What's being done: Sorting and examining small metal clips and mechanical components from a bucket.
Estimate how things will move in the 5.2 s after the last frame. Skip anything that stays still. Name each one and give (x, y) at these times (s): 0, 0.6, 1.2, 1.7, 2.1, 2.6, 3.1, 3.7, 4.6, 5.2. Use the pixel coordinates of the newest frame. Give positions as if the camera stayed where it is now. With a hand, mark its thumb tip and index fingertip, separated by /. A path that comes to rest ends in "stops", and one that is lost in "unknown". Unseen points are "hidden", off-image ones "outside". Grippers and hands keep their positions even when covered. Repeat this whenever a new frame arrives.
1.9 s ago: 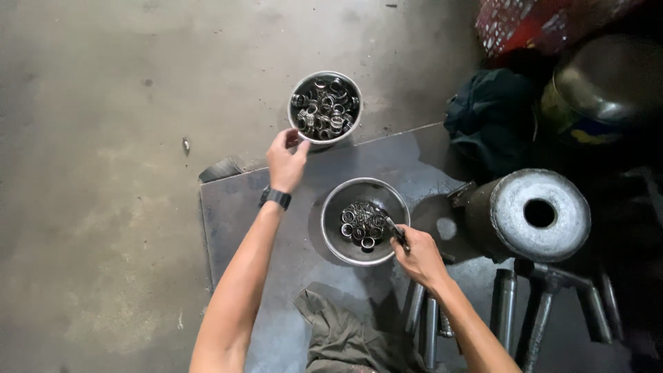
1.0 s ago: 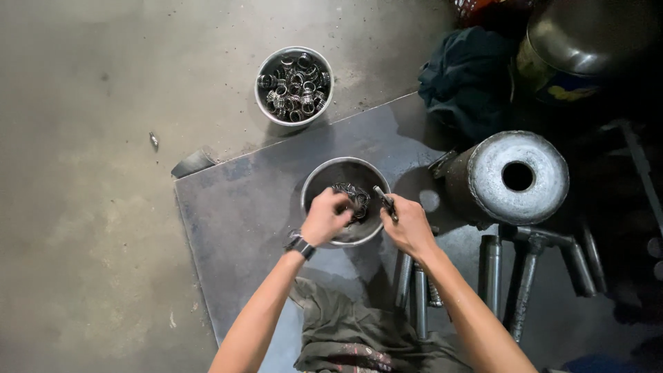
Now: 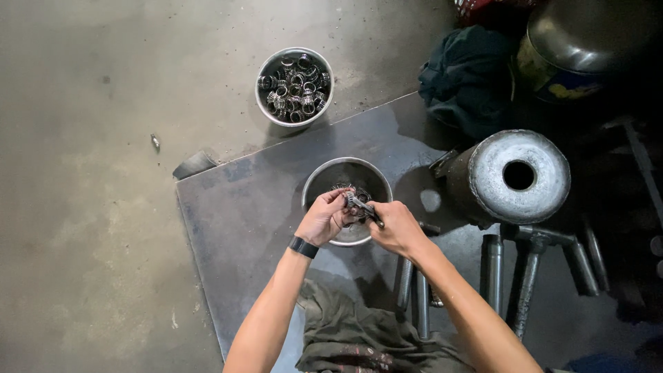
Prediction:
right hand: (368, 222)/(364, 213) (380, 219)/(380, 215) (376, 220)/(375, 216) (375, 222)/(373, 217) (374, 219)/(368, 208) (377, 219)/(369, 203) (383, 222)/(385, 217) (381, 220)/(383, 213) (376, 220)/(374, 214) (383, 221)/(379, 213)

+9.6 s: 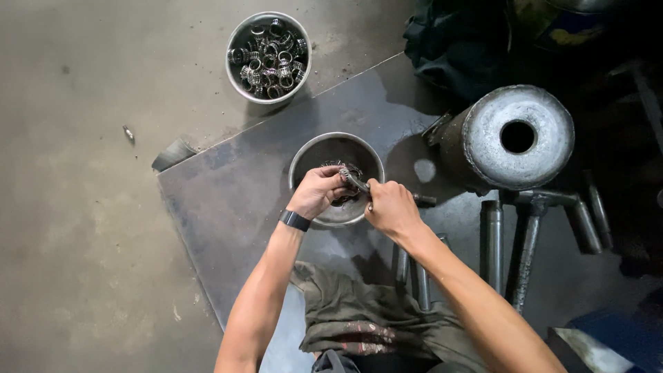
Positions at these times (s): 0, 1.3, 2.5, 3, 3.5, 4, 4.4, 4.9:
metal pliers: (359, 184) (363, 186) (364, 190) (361, 189) (365, 189) (359, 184) (382, 177) (365, 188)
right hand: (375, 199)/(375, 193) (369, 199)/(363, 183) (365, 202)/(363, 195) (375, 202)/(376, 198) (366, 200)/(363, 193) (374, 200)/(374, 191) (384, 188)/(381, 180) (365, 199)/(362, 190)

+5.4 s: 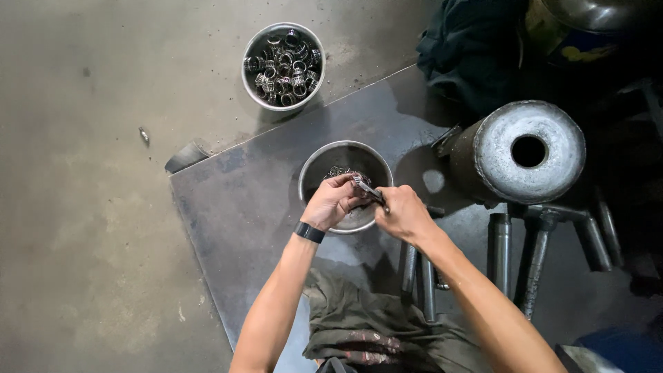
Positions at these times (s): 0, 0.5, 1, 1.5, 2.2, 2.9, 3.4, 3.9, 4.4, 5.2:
metal pliers: (373, 194) (374, 196) (370, 195) (370, 193) (380, 188) (390, 190) (392, 192) (392, 193) (414, 180) (371, 187)
ribbed metal bearing ring: (356, 181) (355, 186) (354, 186) (355, 185) (357, 182) (345, 187) (332, 175) (283, 59) hidden hidden
left hand: (351, 180)/(359, 178) (349, 185)/(357, 176) (350, 184)/(355, 180) (350, 182)/(356, 179) (352, 182)/(359, 176) (336, 180)/(353, 182) (339, 179)/(341, 177) (291, 70)/(284, 61) (332, 193)/(330, 186) (347, 186)/(339, 166)
right hand: (379, 207)/(378, 203) (376, 209)/(367, 196) (380, 209)/(382, 200) (382, 208)/(384, 202) (389, 206)/(390, 183) (385, 197)/(387, 185) (385, 200)/(386, 191) (386, 201)/(388, 190) (398, 183)/(391, 169) (375, 195)/(378, 175)

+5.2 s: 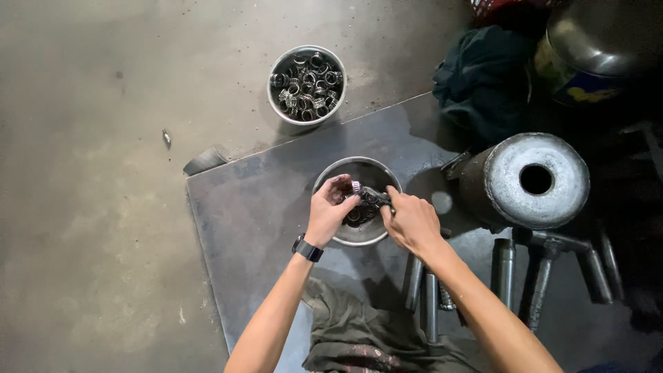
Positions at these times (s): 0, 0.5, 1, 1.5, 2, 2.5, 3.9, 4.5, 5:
ribbed metal bearing ring: (355, 188) (359, 194) (360, 196) (363, 196) stops
left hand: (356, 198)/(350, 178) (353, 193)/(367, 188) (353, 194)/(364, 187) (355, 197)/(365, 189) (360, 196)/(366, 192) (361, 193)/(367, 190) stops
right hand: (384, 208)/(388, 189) (382, 215)/(393, 212) (383, 216)/(380, 199) (383, 216)/(388, 214) (392, 218)/(394, 205) (393, 217)/(394, 204) (391, 215)/(389, 198) (390, 217)/(384, 200) (390, 214)/(382, 198)

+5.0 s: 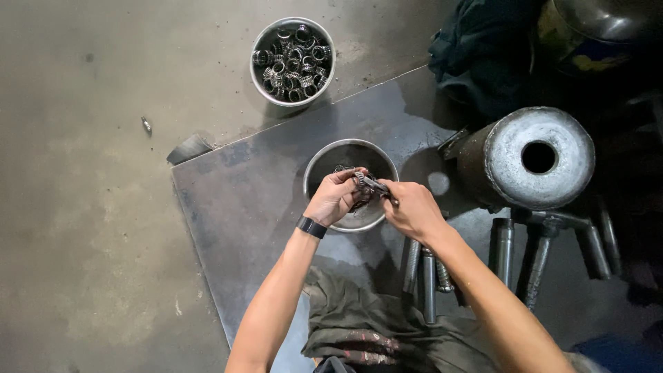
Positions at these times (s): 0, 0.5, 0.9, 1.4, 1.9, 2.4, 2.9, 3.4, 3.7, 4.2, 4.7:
right hand: (385, 199)/(376, 183) (384, 200)/(377, 181) (389, 199)/(390, 192) (390, 199)/(388, 191) (388, 201)/(387, 190) (390, 199)/(390, 194) (382, 203)/(377, 193) (385, 203)/(374, 186) (390, 201)/(391, 196) (383, 202)/(377, 190) (383, 202)/(375, 187)

